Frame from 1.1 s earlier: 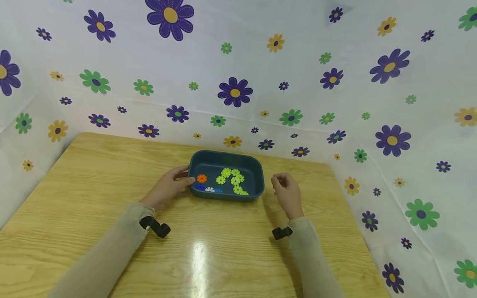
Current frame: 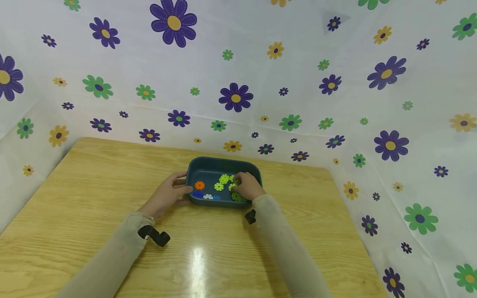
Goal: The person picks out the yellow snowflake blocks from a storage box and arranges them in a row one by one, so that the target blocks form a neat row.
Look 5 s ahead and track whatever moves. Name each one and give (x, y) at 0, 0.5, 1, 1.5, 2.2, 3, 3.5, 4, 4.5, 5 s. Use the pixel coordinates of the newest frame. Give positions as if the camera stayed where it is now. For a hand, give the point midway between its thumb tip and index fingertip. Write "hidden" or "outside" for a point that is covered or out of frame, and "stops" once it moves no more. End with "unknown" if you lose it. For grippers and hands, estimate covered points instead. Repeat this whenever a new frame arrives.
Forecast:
yellow snowflake block: (233, 187) (227, 187) (243, 175) (277, 185) (273, 194) stops
right hand: (234, 183) (231, 185) (247, 174) (278, 182) (276, 192) (277, 186) (256, 175) (228, 181) (221, 184) (221, 186)

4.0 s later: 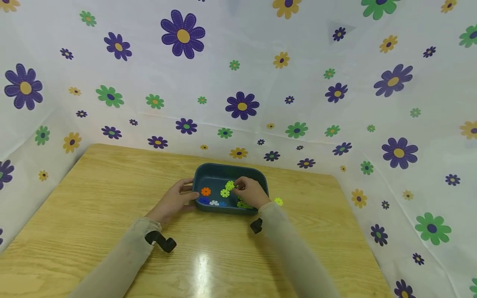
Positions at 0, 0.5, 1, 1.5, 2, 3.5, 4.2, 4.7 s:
yellow snowflake block: (225, 193) (225, 193) (225, 193) (228, 189) (278, 185) (286, 202) stops
right hand: (234, 187) (227, 190) (227, 192) (233, 185) (280, 182) (290, 199) (267, 182) (241, 189)

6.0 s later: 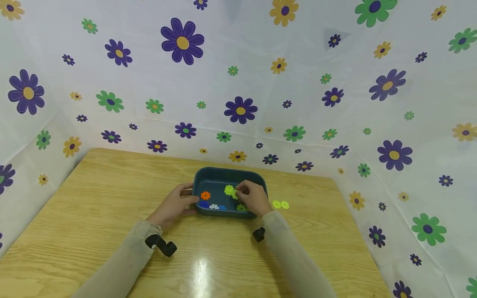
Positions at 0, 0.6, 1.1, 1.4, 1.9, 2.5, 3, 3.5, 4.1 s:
yellow snowflake block: (236, 195) (258, 190) (294, 199) (294, 207) stops
right hand: (237, 190) (261, 186) (295, 195) (296, 201) (295, 202) (293, 203) (293, 203) (294, 196) (259, 188)

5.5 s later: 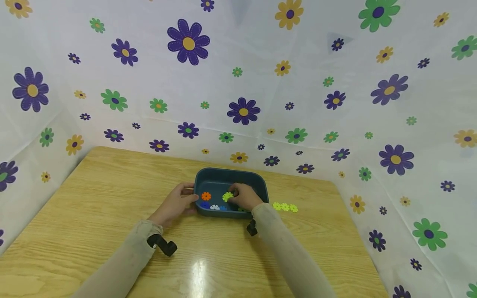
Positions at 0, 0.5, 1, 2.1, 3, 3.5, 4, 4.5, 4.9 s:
yellow snowflake block: (229, 195) (229, 197) (240, 189) (303, 206) (301, 210) stops
right hand: (230, 194) (232, 193) (245, 186) (305, 204) (305, 206) (297, 192) (261, 187) (243, 188) (234, 190)

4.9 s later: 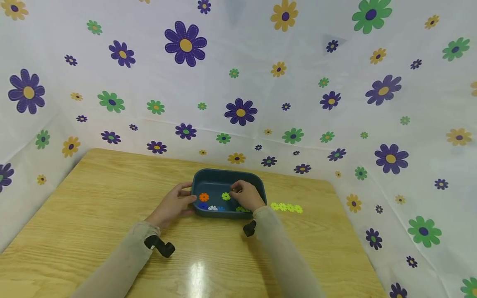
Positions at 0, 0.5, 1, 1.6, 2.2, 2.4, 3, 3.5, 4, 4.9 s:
yellow snowflake block: (226, 196) (226, 196) (225, 200) (224, 200) (246, 188) (269, 190) (305, 208) stops
right hand: (232, 190) (228, 194) (228, 199) (229, 199) (250, 186) (272, 187) (307, 205) (309, 207) (309, 206) (259, 182)

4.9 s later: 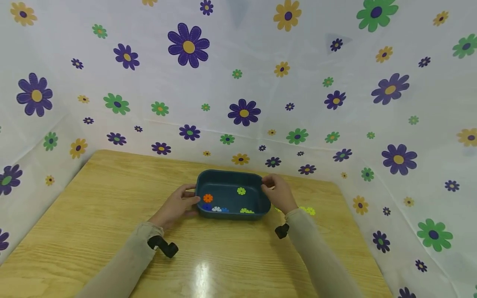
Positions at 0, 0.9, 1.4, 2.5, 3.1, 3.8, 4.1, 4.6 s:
yellow snowflake block: (241, 191) (241, 191) (236, 199) (286, 193) (320, 205) (318, 212) (319, 211) hidden
right hand: (263, 182) (242, 191) (239, 195) (289, 189) (322, 201) (321, 209) (321, 207) (300, 193)

